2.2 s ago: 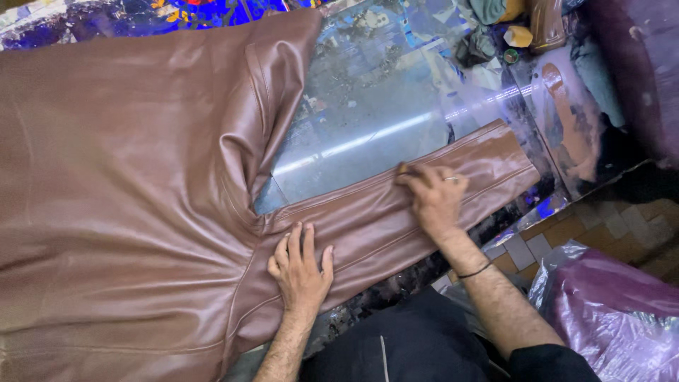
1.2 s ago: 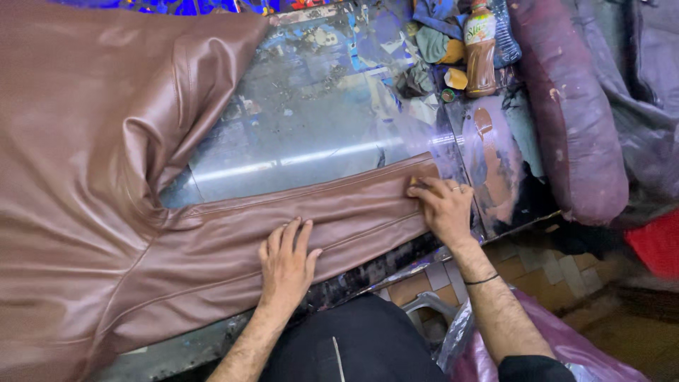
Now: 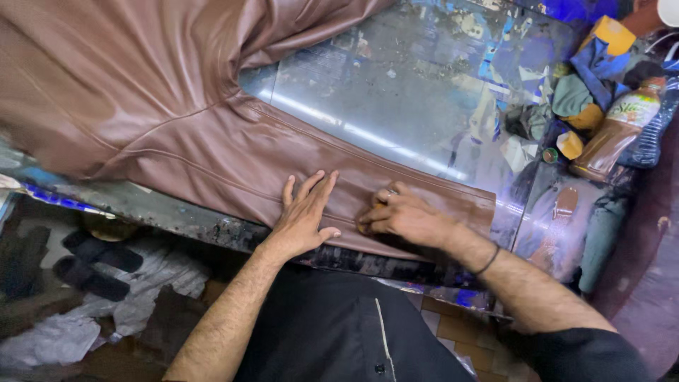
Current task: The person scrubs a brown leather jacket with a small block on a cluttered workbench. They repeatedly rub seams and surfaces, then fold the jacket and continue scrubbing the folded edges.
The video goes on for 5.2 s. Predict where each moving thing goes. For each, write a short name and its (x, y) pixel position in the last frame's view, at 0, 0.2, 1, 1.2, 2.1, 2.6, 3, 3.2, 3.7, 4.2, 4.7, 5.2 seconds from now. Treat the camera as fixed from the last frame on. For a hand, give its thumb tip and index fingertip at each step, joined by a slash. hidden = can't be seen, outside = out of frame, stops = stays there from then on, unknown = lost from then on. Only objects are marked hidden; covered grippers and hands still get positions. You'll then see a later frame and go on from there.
small yellow-brown sponge block: (365, 224) (410, 227) (411, 218) (445, 234) (491, 240) (549, 231) (599, 244) (568, 231) (557, 270) (422, 213) (433, 205) (448, 186)
left hand: (339, 237)/(333, 174) (341, 238)/(334, 174) (342, 238)/(338, 175) (345, 239)/(343, 177) (345, 240)/(343, 180) (343, 234)/(348, 183) (343, 228)/(353, 199) (339, 227)/(348, 206) (332, 246)/(342, 228) (313, 241)/(336, 238) (295, 236)/(316, 245) (281, 233)/(303, 243)
right hand: (381, 233)/(365, 227) (415, 240)/(404, 237) (431, 239)/(415, 235) (457, 254)/(443, 250) (511, 262)/(495, 260) (571, 252)/(557, 241) (591, 251)/(602, 243) (568, 242)/(576, 233) (562, 281)/(569, 273) (446, 232)/(441, 223) (433, 218)/(429, 209) (437, 195)/(431, 188)

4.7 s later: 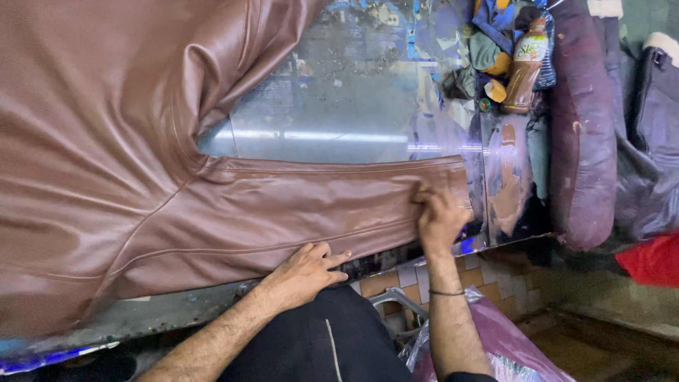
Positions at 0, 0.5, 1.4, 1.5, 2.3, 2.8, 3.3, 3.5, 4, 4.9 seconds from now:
small yellow-brown sponge block: (420, 192) (428, 172) (335, 182) (350, 165) (299, 223) (281, 236) (308, 230) (334, 232) (363, 228) (324, 201)
left hand: (324, 282)/(346, 279) (311, 287)/(335, 283) (307, 292)/(329, 287) (307, 292)/(328, 286) (281, 295)/(303, 289) (299, 299)/(312, 282) (322, 291)/(325, 272) (326, 291)/(328, 272) (327, 291)/(330, 272) (259, 301)/(279, 287)
right hand: (425, 202)/(419, 196) (423, 183)/(416, 180) (337, 192)/(330, 193) (349, 188)/(343, 181) (323, 224)/(310, 220) (310, 235)/(289, 232) (331, 232)/(318, 236) (350, 234)/(335, 238) (381, 229)/(366, 231) (320, 219)/(312, 212)

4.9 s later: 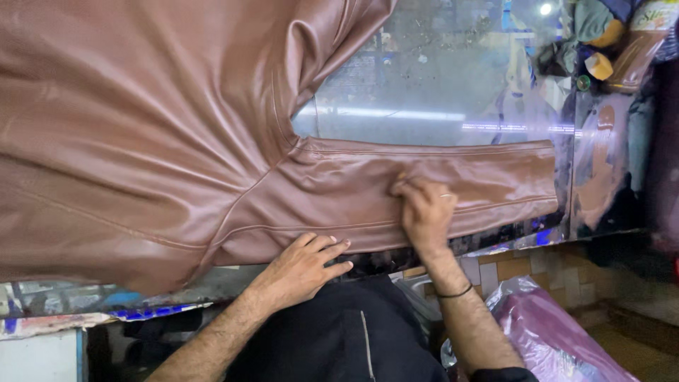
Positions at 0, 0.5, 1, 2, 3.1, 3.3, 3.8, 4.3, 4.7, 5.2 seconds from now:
small yellow-brown sponge block: (400, 183) (382, 155) (367, 180) (392, 193) (425, 183) (447, 160) (531, 150) (469, 189) (521, 180) (536, 157)
left hand: (329, 275)/(347, 264) (319, 274)/(340, 265) (304, 272)/(330, 265) (304, 271)/(329, 265) (318, 269)/(335, 252) (326, 265)/(336, 246) (332, 266)/(339, 248) (336, 263)/(340, 245) (338, 255)/(336, 238) (330, 261)/(325, 243)
right hand: (394, 201)/(386, 193) (378, 173)/(377, 161) (386, 190)/(377, 186) (410, 205)/(404, 202) (447, 190)/(441, 185) (441, 174)/(447, 160) (527, 160)/(525, 150) (480, 201)/(472, 198) (524, 192)/(515, 187) (555, 169)/(551, 163)

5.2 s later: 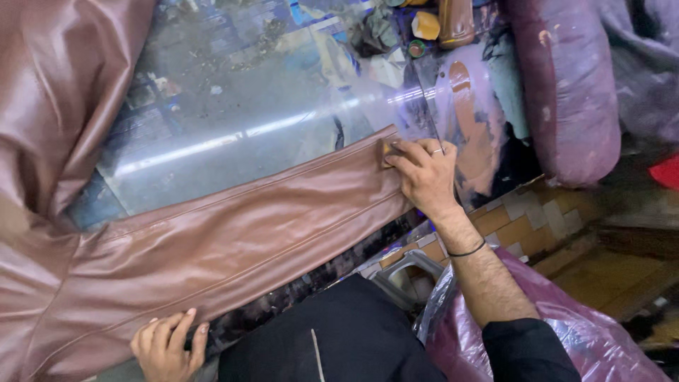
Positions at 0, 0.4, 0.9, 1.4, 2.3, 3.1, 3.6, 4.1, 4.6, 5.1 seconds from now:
small yellow-brown sponge block: (388, 152) (489, 112) (457, 151) (442, 161) (133, 238) (133, 229) (114, 218) (66, 242) (133, 224) (98, 220)
brown leather jacket: (37, 202) (37, 202) (37, 202) (37, 202) outside outside outside outside outside outside
left hand: (206, 324)/(191, 310) (209, 322)/(197, 305) (203, 332)/(187, 314) (132, 361)/(126, 367) outside outside outside outside outside (9, 232)/(14, 222)
right hand: (413, 158)/(403, 154) (486, 124)/(493, 108) (466, 159)/(462, 151) (442, 167)/(441, 162) (141, 256)/(122, 249) (145, 246)/(132, 239) (128, 233)/(119, 228) (92, 253)/(80, 249) (162, 228)/(150, 220) (99, 243)/(84, 235)

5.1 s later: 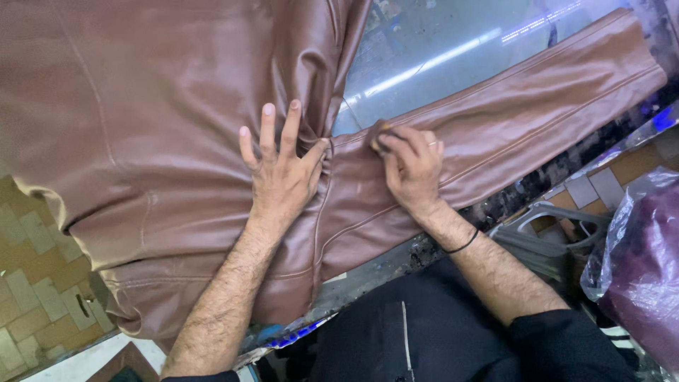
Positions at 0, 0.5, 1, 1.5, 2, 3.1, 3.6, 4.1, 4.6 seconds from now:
small yellow-brown sponge block: (378, 139) (344, 156) (358, 160) (351, 139) (372, 162) (339, 215) (352, 182) (352, 187) (362, 206)
brown leather jacket: (249, 122) (247, 123) (244, 129) (244, 133) (245, 147) stops
left hand: (320, 153)/(324, 144) (318, 157)/(324, 144) (317, 158)/(323, 146) (312, 161)/(320, 144) (312, 186)/(314, 164) (339, 251)/(317, 211) (365, 277)/(376, 250) (361, 278)/(379, 252) (368, 279)/(376, 251)
right hand: (377, 160)/(369, 153) (353, 173)/(345, 173) (376, 167)/(365, 160) (362, 157)/(350, 147) (383, 174)/(370, 165) (361, 208)/(345, 205) (368, 198)/(349, 197) (369, 199)/(351, 198) (375, 212)/(364, 212)

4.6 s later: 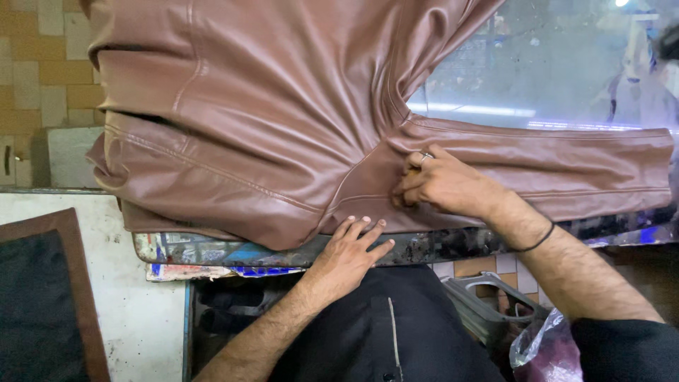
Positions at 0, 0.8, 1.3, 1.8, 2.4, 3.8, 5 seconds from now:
small yellow-brown sponge block: (401, 195) (413, 193) (394, 179) (381, 180) (366, 177) (360, 186) (355, 201)
brown leather jacket: (337, 81) (337, 81) (337, 81) (337, 81) (337, 81) (337, 81) (349, 89)
left hand: (371, 263)/(390, 242) (369, 265)/(388, 248) (364, 266)/(384, 254) (357, 249)/(341, 216) (353, 251)/(338, 220) (350, 250)/(338, 222) (332, 235)/(342, 241)
right hand: (414, 206)/(399, 202) (441, 202)/(423, 191) (402, 193)/(394, 184) (385, 195)/(381, 187) (370, 192)/(364, 189) (355, 204)/(352, 193) (374, 204)/(355, 193)

